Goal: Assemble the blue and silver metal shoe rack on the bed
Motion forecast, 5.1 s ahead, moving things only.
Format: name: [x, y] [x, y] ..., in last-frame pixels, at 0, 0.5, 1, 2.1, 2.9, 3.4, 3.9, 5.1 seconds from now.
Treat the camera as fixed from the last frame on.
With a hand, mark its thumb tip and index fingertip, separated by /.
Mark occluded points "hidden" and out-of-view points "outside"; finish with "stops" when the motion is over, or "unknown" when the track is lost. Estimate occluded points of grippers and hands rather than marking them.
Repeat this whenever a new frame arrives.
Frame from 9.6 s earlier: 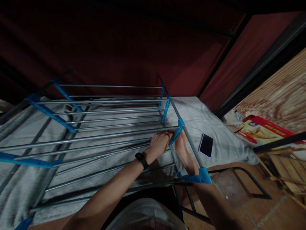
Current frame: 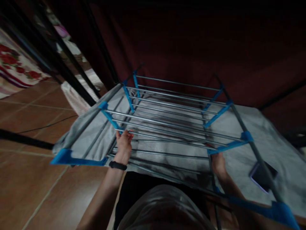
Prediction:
blue and silver metal shoe rack: [167, 125] [170, 120] [166, 128] [159, 124] [160, 123] [160, 123] [160, 124] [166, 121]
silver metal rod: [165, 141] [162, 139] [168, 141] [167, 139] [168, 138] [168, 138] [168, 139] [160, 136]
left hand: [128, 132]/[124, 131] [131, 133]/[127, 132] [131, 133]/[127, 135] [130, 133]/[129, 132] [120, 137]/[115, 134] [119, 133]/[121, 128] [120, 133]/[121, 128] [121, 127]/[120, 127]

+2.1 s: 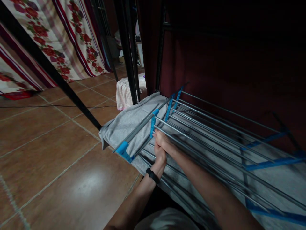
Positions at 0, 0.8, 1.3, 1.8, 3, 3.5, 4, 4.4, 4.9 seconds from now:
blue and silver metal shoe rack: [198, 144] [198, 143] [198, 143] [198, 144] [202, 142] [209, 143] [201, 140] [206, 142] [207, 141]
silver metal rod: [201, 163] [200, 162] [200, 162] [199, 163] [187, 154] [195, 156] [190, 154] [198, 156] [196, 154]
left hand: [164, 141]/[163, 139] [152, 140]/[149, 135] [152, 136]/[155, 132] [153, 136]/[155, 133] [155, 131]/[153, 131] [156, 131]/[155, 131] [174, 147]/[174, 142] [279, 205]/[283, 201] [290, 213]/[278, 207]

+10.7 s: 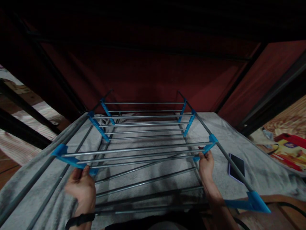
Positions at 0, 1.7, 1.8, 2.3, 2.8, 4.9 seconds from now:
left hand: [90, 166]/[83, 165] [97, 172]/[87, 170] [104, 176]/[100, 171] [144, 171]/[146, 167] [141, 171]/[150, 164] [142, 171]/[151, 165]
right hand: [199, 152]/[200, 149] [200, 155]/[201, 151] [200, 157]/[204, 153] [201, 168]/[203, 163] [202, 165]/[205, 161] [197, 160]/[195, 156]

